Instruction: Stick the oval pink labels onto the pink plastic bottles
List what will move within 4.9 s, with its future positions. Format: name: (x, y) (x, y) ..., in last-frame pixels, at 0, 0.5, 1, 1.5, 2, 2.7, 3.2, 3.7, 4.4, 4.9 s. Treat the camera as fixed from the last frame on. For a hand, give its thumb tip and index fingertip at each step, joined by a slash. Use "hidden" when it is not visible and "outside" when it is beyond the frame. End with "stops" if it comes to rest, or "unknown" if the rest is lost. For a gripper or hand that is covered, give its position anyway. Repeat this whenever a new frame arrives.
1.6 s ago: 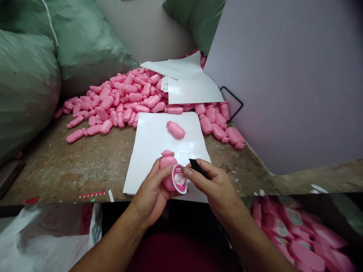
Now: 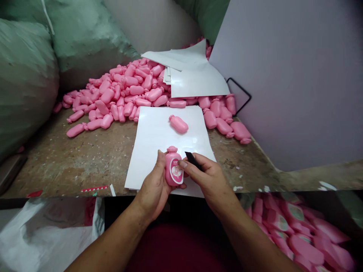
pink plastic bottle: (179, 124) (179, 124) (179, 124) (179, 124) (179, 124) (158, 161) (127, 150) (130, 153) (110, 165) (110, 165)
small black knife: (192, 159) (192, 161) (194, 165) (194, 153) (209, 137) (182, 174) (222, 140) (216, 138) (246, 79) (217, 53)
blank white backing sheet: (171, 145) (171, 145) (171, 145) (171, 145) (171, 145) (171, 145) (171, 145) (172, 150) (190, 97) (190, 64)
left hand: (160, 149)/(177, 150) (165, 149)/(177, 151) (183, 167)/(176, 149) (191, 190)/(181, 159) unknown
right hand: (179, 162)/(182, 171) (178, 162)/(183, 172) (182, 162)/(187, 164) (176, 156)/(181, 160) (198, 136)/(198, 139) (168, 175)/(165, 161) (212, 140)/(212, 146) (204, 140)/(206, 141) (227, 87)/(227, 88) (211, 60)/(215, 58)

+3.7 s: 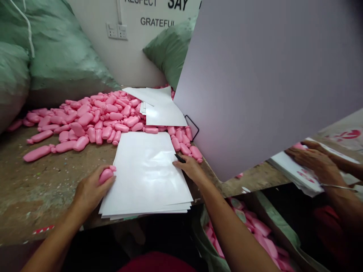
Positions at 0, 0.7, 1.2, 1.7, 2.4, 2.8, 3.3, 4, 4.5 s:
pink plastic bottle: (106, 175) (80, 191) (81, 189) (82, 188) (106, 189) (157, 197) (157, 199) (140, 174) (142, 179)
small black knife: (180, 159) (193, 120) (179, 98) (165, 110) (173, 169) (172, 184) (172, 186) (171, 186) (176, 181)
blank white backing sheet: (146, 170) (161, 131) (163, 104) (163, 100) (155, 96) stops
left hand: (113, 175)/(112, 170) (93, 186)/(88, 181) unknown
right hand: (172, 161)/(174, 162) (183, 123)/(184, 124) (175, 102)/(177, 100) (162, 110)/(160, 109) (173, 170)/(169, 171) (168, 183)/(167, 185) (167, 184)/(167, 187) (163, 184)/(167, 187) (162, 180)/(170, 187)

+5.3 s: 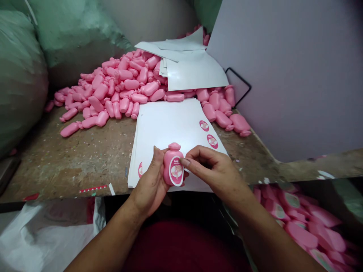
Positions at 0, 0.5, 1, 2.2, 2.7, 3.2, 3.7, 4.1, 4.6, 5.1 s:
pink plastic bottle: (173, 164) (173, 165) (172, 163) (171, 162) (118, 181) hidden hidden hidden hidden hidden
pink plastic bottle: (89, 122) (89, 122) (89, 122) (89, 122) (89, 122) (89, 122) (88, 121) (154, 158) (163, 152) (163, 151)
small black knife: hidden hidden hidden (199, 144) (207, 146) (200, 146) (200, 163) (202, 162) (198, 164) (198, 160)
oval pink label: (176, 172) (177, 172) (175, 168) (172, 164) (118, 183) hidden hidden hidden hidden hidden
white sheet with oval pink labels: (175, 138) (175, 138) (175, 138) (175, 138) (176, 144) (175, 146) (177, 143) (176, 140) stops
left hand: (157, 145)/(180, 150) (157, 143)/(182, 149) (160, 142)/(180, 147) (190, 175)/(175, 149) (123, 186)/(123, 169) (84, 138)/(81, 130) (101, 126)/(87, 116) (159, 159)/(153, 154) (174, 150)/(167, 143) (172, 149)/(167, 143)
right hand: (177, 161)/(187, 169) (178, 160)/(186, 168) (176, 158)/(184, 166) (188, 147)/(191, 150) (193, 150)/(198, 148) (187, 151)/(189, 149) (193, 161)/(188, 161) (195, 160)/(193, 161) (191, 160)/(189, 162) (189, 159)/(188, 161)

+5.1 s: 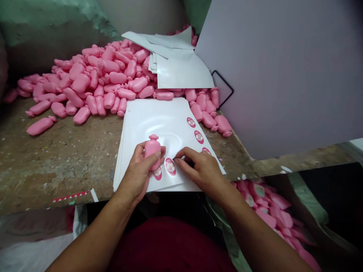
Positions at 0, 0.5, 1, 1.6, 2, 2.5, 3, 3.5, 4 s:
pink plastic bottle: (152, 152) (154, 152) (153, 152) (153, 152) (148, 151) (150, 151) (150, 152) (150, 160) (147, 160)
small black knife: (186, 160) (184, 162) (184, 160) (186, 160) (198, 161) (181, 159) (205, 156) (199, 150) (203, 162)
oval pink label: (170, 167) (170, 167) (170, 167) (170, 167) (170, 167) (170, 167) (185, 165) (167, 170) (178, 165)
left hand: (162, 150)/(156, 143) (164, 153)/(159, 141) (161, 152)/(158, 141) (159, 151)/(157, 141) (151, 144)/(150, 138) (154, 145)/(152, 138) (160, 149)/(154, 142) (171, 166)/(156, 151) (164, 157)/(155, 148)
right hand: (178, 159)/(177, 161) (177, 159)/(178, 161) (179, 158)/(178, 159) (178, 158)/(178, 159) (181, 158)/(191, 165) (172, 158)/(178, 158) (189, 157)/(197, 164) (190, 158)/(194, 160) (181, 164)/(187, 170)

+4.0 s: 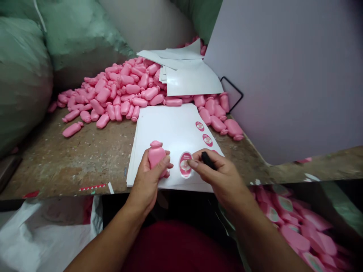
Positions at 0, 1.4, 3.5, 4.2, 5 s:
pink plastic bottle: (157, 158) (168, 165) hidden hidden hidden
pink plastic bottle: (103, 121) (103, 121) (101, 128) (154, 148) (151, 148)
small black knife: (208, 160) (193, 161) (183, 165) (181, 162) (181, 162)
oval pink label: (185, 165) (172, 170) hidden hidden hidden
left hand: (171, 155)/(164, 148) (156, 147)/(172, 149) (113, 130)/(107, 124) (163, 148)/(156, 138) (157, 143)/(154, 141)
right hand: (187, 161)/(193, 168) (174, 162)/(177, 171) (178, 164)/(175, 163) (178, 161)/(178, 162) (176, 159)/(176, 161)

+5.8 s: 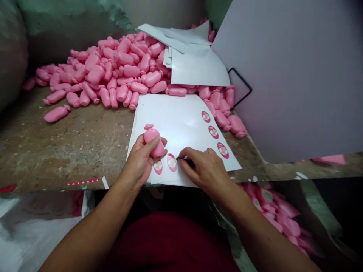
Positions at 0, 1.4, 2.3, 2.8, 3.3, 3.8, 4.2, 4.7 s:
pink plastic bottle: (153, 141) (172, 158) (170, 157) (172, 156) (174, 160) (157, 162) stops
small black knife: (186, 159) hidden hidden hidden (193, 152) (186, 149) (183, 155) (185, 160)
oval pink label: (172, 162) (176, 165) (174, 163) (176, 161) (179, 165) (158, 166) (158, 170) (161, 168)
left hand: (160, 137)/(155, 133) (154, 134)/(177, 139) (151, 135)/(175, 140) (185, 159)/(178, 140) (193, 174)/(182, 143) (156, 154)/(162, 147) (150, 150)/(164, 147) (155, 150)/(163, 143)
right hand: (181, 159)/(179, 160) (182, 158)/(183, 165) (179, 157)/(178, 164) (180, 157)/(178, 159) (175, 157)/(184, 150) (173, 150)/(174, 150) (175, 155)/(168, 153) (176, 158)/(170, 156)

